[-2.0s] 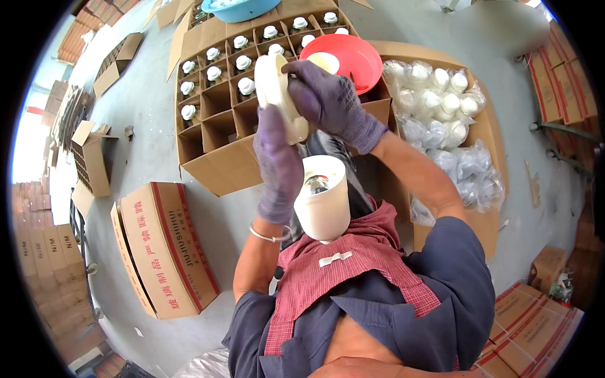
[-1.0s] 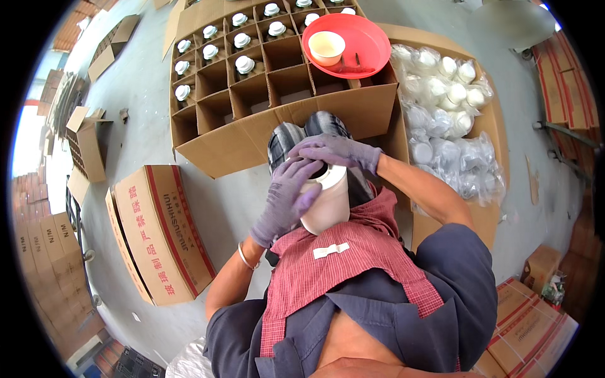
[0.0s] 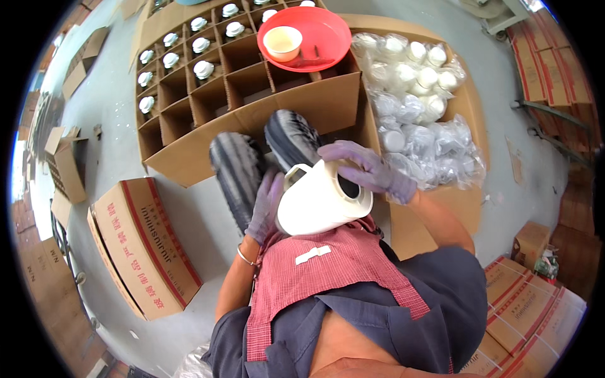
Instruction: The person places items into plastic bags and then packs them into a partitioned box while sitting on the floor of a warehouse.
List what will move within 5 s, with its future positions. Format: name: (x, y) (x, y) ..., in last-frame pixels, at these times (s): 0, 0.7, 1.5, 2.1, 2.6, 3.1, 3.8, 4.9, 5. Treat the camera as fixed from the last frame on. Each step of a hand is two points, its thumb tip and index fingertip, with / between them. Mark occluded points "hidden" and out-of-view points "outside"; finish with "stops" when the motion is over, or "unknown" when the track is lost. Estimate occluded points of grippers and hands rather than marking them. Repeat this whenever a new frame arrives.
white thermos flask with handle: (320, 200) (309, 226) (310, 213) (305, 177) (317, 180) (311, 191) (306, 225) (314, 196) (310, 197)
round white thermos base with black center: (348, 186) (319, 210) (343, 199) (357, 163) (366, 165) (337, 160) (320, 216) (347, 178) (340, 173)
left hand: (277, 173)/(285, 170) (291, 196)/(303, 192) (284, 195)/(291, 193) (300, 184)/(304, 173) (290, 174)/(299, 166) (278, 180)/(288, 181) (289, 189)/(305, 183) (280, 184)/(287, 178) (273, 182)/(283, 180)
right hand: (343, 172)/(324, 156) (329, 268)/(299, 259) (331, 209)/(309, 168) (341, 148)/(328, 138) (347, 143)/(335, 130) (329, 158)/(310, 130) (333, 265)/(293, 247) (329, 154)/(315, 143) (321, 170)/(308, 138)

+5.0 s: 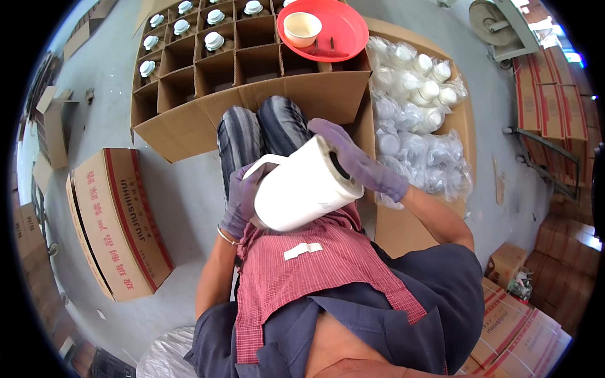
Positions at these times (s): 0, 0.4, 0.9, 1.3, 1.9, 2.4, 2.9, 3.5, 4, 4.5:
white thermos flask with handle: (304, 187) (301, 207) (297, 196) (293, 170) (290, 168) (317, 172) (310, 188) (316, 183) (318, 187) (294, 176)
round white thermos base with black center: (339, 165) (319, 188) (310, 165) (293, 132) (292, 136) (323, 159) (318, 168) (325, 165) (327, 173) (302, 155)
red-handled two-prong wrench: (325, 52) (325, 52) (325, 52) (325, 52) (353, 30) (354, 125) (322, 158) (353, 128) (333, 144) (347, 33)
left hand: (266, 167)/(276, 166) (279, 175)/(292, 168) (270, 174)/(274, 165) (252, 127)/(267, 115) (263, 133)/(276, 122) (316, 182)/(309, 153) (292, 168)/(298, 138) (316, 175)/(307, 153) (309, 177)/(312, 150) (265, 127)/(288, 125)
right hand: (323, 159)/(310, 126) (357, 269)/(292, 174) (313, 211)/(280, 141) (306, 90)/(305, 80) (353, 42)/(355, 36) (349, 132)/(352, 153) (333, 170)/(328, 159) (343, 132)/(349, 152) (339, 168)/(346, 161) (347, 46)/(351, 38)

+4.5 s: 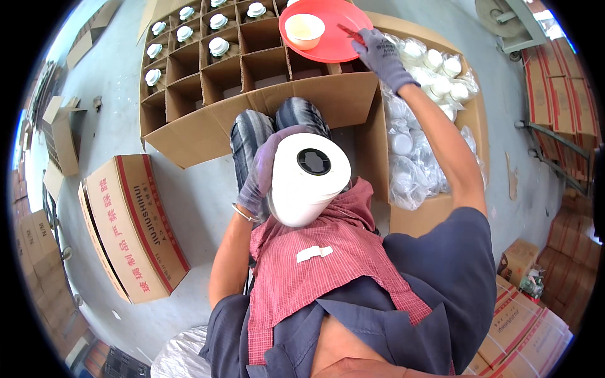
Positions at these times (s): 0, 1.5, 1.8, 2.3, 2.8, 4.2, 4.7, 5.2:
white thermos flask with handle: (306, 182) (299, 209) (305, 197) (297, 155) (304, 144) (296, 124) (263, 130) (190, 68)
round white thermos base with black center: (313, 162) (329, 193) (335, 175) (346, 137) (352, 123) (341, 107) (302, 101) hidden
left hand: (275, 135)/(299, 131) (280, 186)/(289, 179) (283, 177)/(290, 167) (259, 144)/(268, 135) (254, 130)/(261, 119) (245, 121)/(252, 113) (208, 119)/(218, 112) (224, 100)/(208, 82)
right hand: (353, 46)/(357, 38) (324, 221)/(286, 171) (310, 179)/(297, 146) (341, 114)/(324, 100) (338, 110)/(319, 80) (337, 90)/(318, 67) (289, 122)/(266, 73) (303, 57)/(310, 40)

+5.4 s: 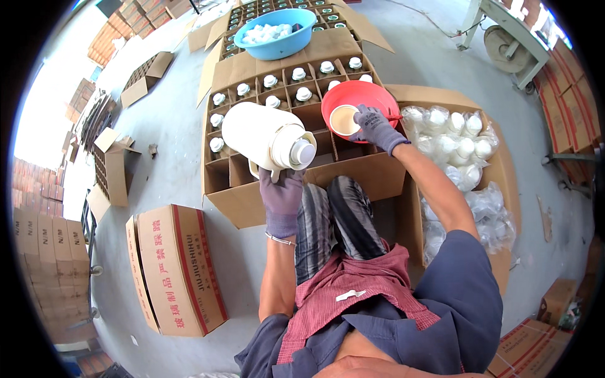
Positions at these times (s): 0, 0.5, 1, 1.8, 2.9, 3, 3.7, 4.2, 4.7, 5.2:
white thermos flask with handle: (264, 136) (313, 129) (339, 238) (342, 249) (342, 249) (342, 249) (353, 245) (464, 197) (477, 159) (478, 143)
white plastic cup lid: (345, 120) (370, 161) (361, 190) (339, 205) (339, 205) (339, 205) (342, 213) (470, 155) (476, 147) (481, 140)
clear plastic bag: hidden hidden hidden (495, 127) (370, 105) (366, 130) (354, 229) (493, 205) (483, 156) (488, 150)
left hand: (289, 164)/(281, 147) (327, 166)/(313, 147) (335, 201)/(338, 181) (294, 176)/(295, 166) (305, 127)/(320, 123) (298, 159)/(312, 156) (347, 298)/(356, 295) (389, 264)/(395, 254) (386, 199)/(393, 187) (400, 199)/(406, 189)
right hand: (351, 137)/(358, 122) (366, 151)/(375, 131) (347, 156)/(343, 169) (479, 145)/(485, 141) (370, 135)/(375, 110) (377, 153)/(384, 136) (391, 265)/(388, 256) (471, 182)/(471, 189) (471, 179)/(470, 184) (461, 157)/(465, 139)

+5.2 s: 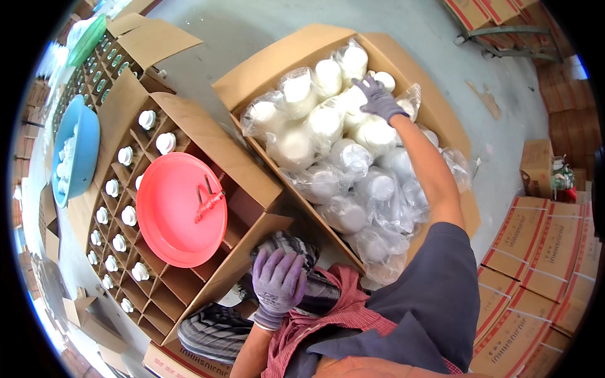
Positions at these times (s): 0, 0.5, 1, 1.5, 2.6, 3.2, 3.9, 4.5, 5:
white thermos flask with handle: (355, 110) (356, 108) (356, 108) (351, 99) (262, 365) (268, 365) (263, 353) stops
white plastic cup lid: (359, 95) (419, 105) (236, 286) (163, 199) stops
round white thermos base with black center: hidden hidden hidden hidden (240, 350) (248, 363) (239, 364) (174, 343) (185, 249)
left hand: (301, 272)/(301, 258) (297, 273)/(295, 257) (260, 302)/(243, 268) (204, 271)/(185, 255) (221, 345)/(228, 329) (220, 359)/(219, 340) outside/(212, 364) (199, 365)/(177, 348) (232, 337)/(231, 331)
right hand: (365, 110)/(360, 83) (422, 112)/(426, 92) (286, 205)/(279, 185) (354, 95)/(355, 89) (252, 366)/(239, 370) (269, 371)/(256, 364) (254, 336)/(236, 315) (184, 341)/(169, 317) (185, 251)/(182, 243)

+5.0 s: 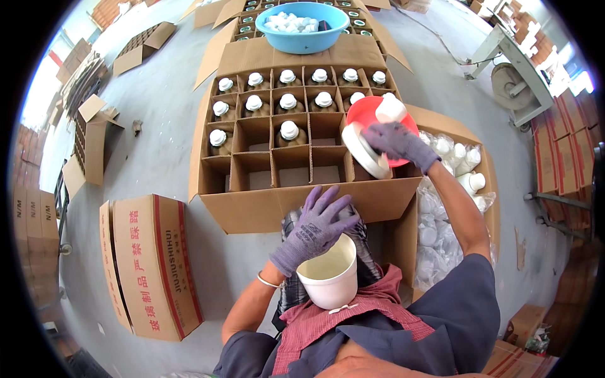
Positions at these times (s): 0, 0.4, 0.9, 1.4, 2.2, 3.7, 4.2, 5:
white thermos flask with handle: (329, 273) (329, 273) (329, 273) (343, 274) (319, 276) (348, 270) (348, 270) (356, 281)
round white thermos base with black center: (366, 150) (371, 129) (371, 129) (371, 129) (371, 129) (359, 135) (392, 224) (365, 259)
silver glass liner with white stopper: (290, 133) (287, 134) (298, 154) (321, 220) (329, 272) (354, 261) hidden hidden
left hand: (339, 230)/(360, 219) (323, 202)/(330, 184) (263, 167)/(292, 150) (309, 208)/(300, 170) (310, 285)/(310, 258) (324, 166)/(343, 159) (376, 257)/(406, 237) (356, 277)/(361, 250)
right hand: (371, 150)/(365, 146) (289, 143)/(290, 126) (317, 167)/(321, 127) (366, 244)/(369, 214) (343, 317)/(336, 265) (354, 148)/(352, 122) (363, 227)/(351, 214) (350, 239)/(335, 232)

